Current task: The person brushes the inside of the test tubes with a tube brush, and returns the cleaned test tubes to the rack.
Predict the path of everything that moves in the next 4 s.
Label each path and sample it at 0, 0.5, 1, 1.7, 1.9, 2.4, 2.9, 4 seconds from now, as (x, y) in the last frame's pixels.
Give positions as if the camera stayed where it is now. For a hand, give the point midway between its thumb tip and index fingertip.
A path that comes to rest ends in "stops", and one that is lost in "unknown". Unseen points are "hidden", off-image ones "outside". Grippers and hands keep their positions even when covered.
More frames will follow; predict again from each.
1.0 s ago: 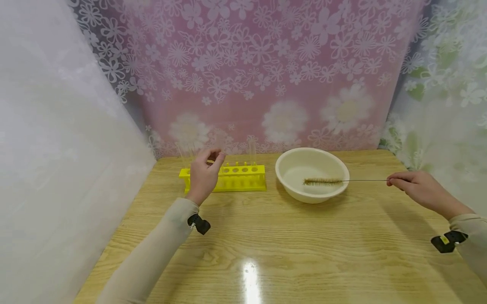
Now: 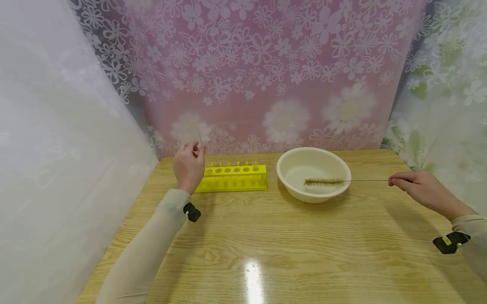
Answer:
wire tube brush: (344, 181) (343, 182) (341, 183) (335, 182) (332, 181) (326, 182) stops
left hand: (209, 145) (212, 151) (214, 158) (215, 172) (222, 172) (237, 173) (251, 164) (264, 157)
right hand: (393, 179) (391, 179) (390, 179) (380, 176) (375, 175) (367, 178) stops

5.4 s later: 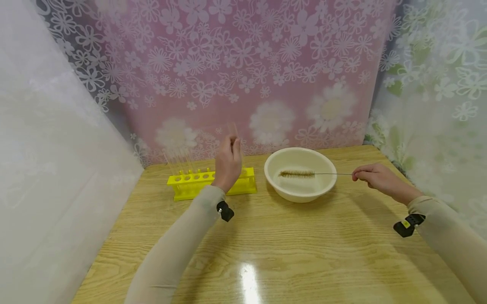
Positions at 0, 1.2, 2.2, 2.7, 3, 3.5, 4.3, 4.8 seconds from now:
wire tube brush: (315, 174) (316, 170) (318, 166) (317, 165) (317, 167) (318, 167) (305, 169) (295, 171)
clear glass test tube: (233, 148) (243, 167) (249, 176) (250, 176) (250, 177) (250, 177) (255, 177) (257, 178)
left hand: (246, 140) (255, 166) (264, 175) (268, 175) (268, 176) (268, 176) (271, 177) (275, 179)
right hand: (357, 174) (359, 168) (362, 163) (361, 162) (359, 162) (362, 163) (346, 163) (335, 164)

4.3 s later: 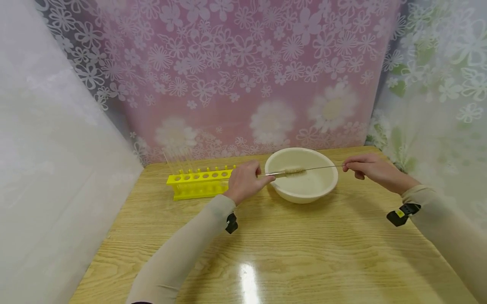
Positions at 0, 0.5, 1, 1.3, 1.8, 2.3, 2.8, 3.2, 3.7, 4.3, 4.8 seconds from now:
wire tube brush: (306, 170) (296, 172) (278, 175) (271, 178) (266, 181) stops
left hand: (271, 178) (275, 180) (279, 179) (283, 181) (283, 182) (281, 182) stops
right hand: (348, 164) (337, 165) (319, 171) (311, 175) (304, 177) (310, 175) (312, 179) (310, 186) stops

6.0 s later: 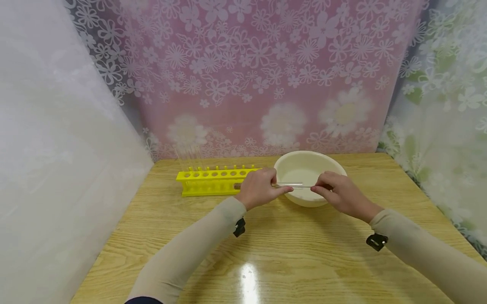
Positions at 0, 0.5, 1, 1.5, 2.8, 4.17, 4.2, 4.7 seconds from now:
right hand: (319, 192) (323, 183) (318, 185) (321, 182) (318, 188) (315, 184) (314, 184) (318, 191)

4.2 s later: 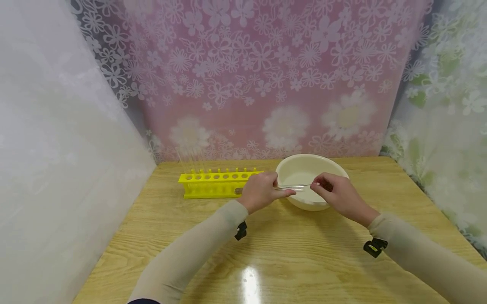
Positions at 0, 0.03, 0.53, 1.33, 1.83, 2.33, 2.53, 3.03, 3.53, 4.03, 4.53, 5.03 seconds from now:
wire tube brush: (274, 188) (274, 188) (274, 188) (272, 187) (272, 188) (275, 187) (275, 188) (274, 187) (273, 189) (275, 191) (299, 188) (314, 188)
left hand: (289, 191) (288, 191) (288, 191) (286, 190) (287, 190) (289, 193) (289, 192) (289, 191) (288, 193) (289, 195) (280, 194) (279, 193)
right hand: (316, 187) (316, 187) (320, 195) (316, 190) (320, 193) (324, 187) (323, 187) (319, 187) (315, 194) (319, 196) (342, 191) (361, 189)

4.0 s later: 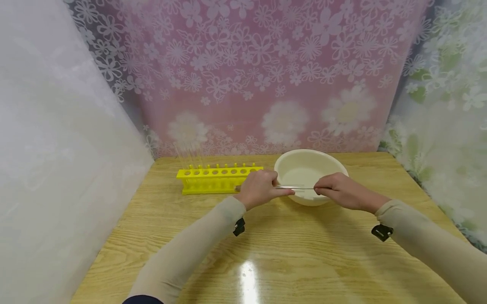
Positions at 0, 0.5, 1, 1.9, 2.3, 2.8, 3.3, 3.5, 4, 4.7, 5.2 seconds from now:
wire tube brush: (275, 187) (299, 184) (313, 184) (283, 185) (269, 187) (292, 184) (309, 182) (305, 183) (271, 187) (288, 182) (302, 180)
clear glass test tube: (269, 188) (260, 184) (260, 185) (263, 185) (264, 188) (252, 185) (252, 184) (254, 184) (267, 187) (252, 185) (250, 183)
left hand: (288, 192) (279, 190) (278, 189) (282, 190) (284, 191) (273, 190) (271, 189) (274, 190) (287, 192) (271, 190) (268, 188)
right hand: (318, 192) (341, 187) (360, 185) (327, 185) (310, 188) (335, 186) (355, 181) (350, 181) (314, 189) (331, 183) (348, 178)

